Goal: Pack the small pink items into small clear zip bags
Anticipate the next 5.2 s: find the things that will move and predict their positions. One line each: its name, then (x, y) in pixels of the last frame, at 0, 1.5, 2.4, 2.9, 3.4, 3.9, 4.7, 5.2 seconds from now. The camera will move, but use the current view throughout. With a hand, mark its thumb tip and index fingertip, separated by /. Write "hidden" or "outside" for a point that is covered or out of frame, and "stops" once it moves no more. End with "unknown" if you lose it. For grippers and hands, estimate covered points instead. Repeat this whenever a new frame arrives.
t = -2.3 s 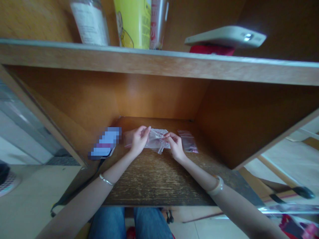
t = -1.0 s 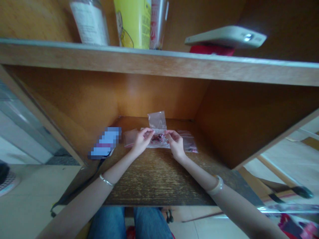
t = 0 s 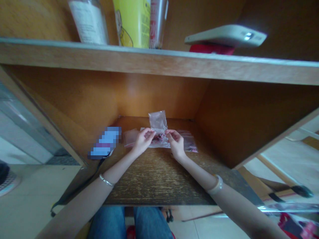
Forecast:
small clear zip bag: (159, 123) (159, 127) (160, 124) (160, 126) (161, 126) (161, 127) (155, 125) (134, 127)
left hand: (156, 132)/(155, 134) (158, 135)/(158, 136) (157, 134)/(156, 137) (159, 136)/(160, 139) (158, 135)/(159, 139) (157, 135)/(158, 141) (152, 133)/(148, 125) (138, 130)/(134, 120)
right hand: (167, 132)/(166, 133) (160, 136)/(159, 137) (163, 134)/(161, 135) (159, 136)/(160, 138) (159, 136)/(158, 138) (159, 136)/(157, 138) (159, 133)/(157, 138) (142, 137)/(141, 138)

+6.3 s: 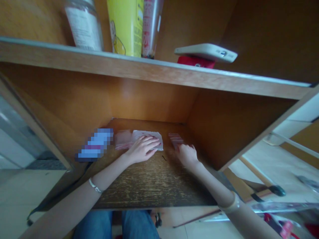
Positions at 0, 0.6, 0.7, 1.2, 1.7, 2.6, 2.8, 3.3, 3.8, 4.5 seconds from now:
small clear zip bag: (176, 141) (153, 140) (152, 142) (151, 142) (153, 142) (154, 138) (154, 138) (154, 139) stops
left hand: (156, 150)/(161, 144) (148, 136)/(147, 139) (148, 136)/(148, 139) (149, 139)/(150, 138) (150, 144)/(157, 137) (150, 144)/(154, 131) (150, 144)/(154, 131) (150, 144)/(155, 132) (150, 142)/(154, 139) (151, 144)/(151, 146)
right hand: (178, 148)/(177, 151) (157, 138)/(156, 140) (154, 140)/(153, 141) (154, 142)/(155, 146) (154, 141)/(151, 141) (154, 143)/(152, 142) (154, 143)/(152, 142) (153, 142)/(152, 142) (154, 141)/(153, 142) (154, 144)/(154, 146)

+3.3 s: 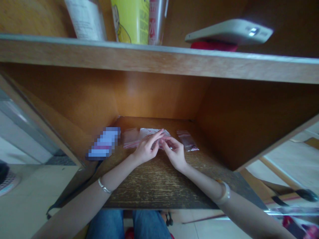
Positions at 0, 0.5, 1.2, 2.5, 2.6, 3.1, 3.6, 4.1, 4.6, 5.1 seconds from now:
left hand: (159, 143)/(163, 130) (159, 140)/(162, 137) (160, 142)/(160, 145) (161, 143)/(161, 146) (161, 143)/(160, 146) (161, 141)/(162, 145) (161, 141)/(163, 142) (157, 138)/(158, 139) (159, 140)/(164, 135) (157, 138)/(161, 131)

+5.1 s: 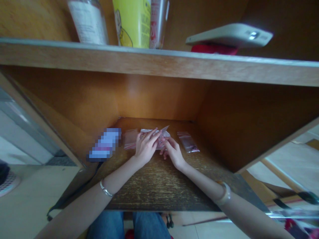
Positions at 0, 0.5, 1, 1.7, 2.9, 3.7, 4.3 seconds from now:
small clear zip bag: (162, 137) (165, 136) (169, 136) (167, 138) (161, 128) stops
left hand: (157, 139)/(162, 132) (160, 142)/(166, 137) (161, 142)/(162, 140) (159, 147)/(158, 136) (155, 135)/(154, 136) (156, 135)/(155, 136) (158, 136)/(158, 137)
right hand: (163, 139)/(162, 141) (167, 135)/(164, 136) (168, 135)/(169, 134) (162, 144)/(168, 131) (165, 137)/(164, 137) stops

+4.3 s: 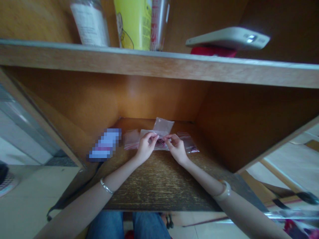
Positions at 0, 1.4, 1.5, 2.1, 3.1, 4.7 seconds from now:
small clear zip bag: (162, 128) (165, 130) (166, 131) (167, 133) (161, 135) (139, 123)
left hand: (158, 136)/(158, 138) (160, 138)/(162, 141) (160, 138)/(162, 141) (160, 139)/(162, 142) (159, 139)/(160, 143) (135, 130)/(133, 125)
right hand: (165, 139)/(164, 140) (162, 141)/(162, 142) (162, 141)/(161, 143) (161, 142)/(160, 143) (162, 141)/(173, 150) (144, 131)/(141, 132)

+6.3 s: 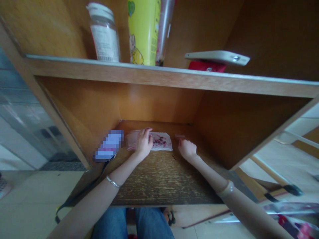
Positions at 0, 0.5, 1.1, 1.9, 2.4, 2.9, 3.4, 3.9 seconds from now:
small clear zip bag: (180, 139) (176, 136) (169, 143) (171, 140) (171, 141) (168, 143) (174, 141) (169, 141)
left hand: (150, 136)/(153, 130) (161, 139)/(163, 135) (164, 144)/(166, 148) (165, 147)/(173, 138) (165, 147)/(172, 140) (166, 146)/(165, 150) (162, 144)/(167, 142) (164, 144)/(169, 137)
right hand: (181, 142)/(179, 142) (181, 134)/(176, 131) (170, 142)/(168, 140) (171, 145)/(166, 145) (170, 145)/(166, 146) (169, 147)/(170, 152) (169, 147)/(169, 152) (167, 144)/(168, 149)

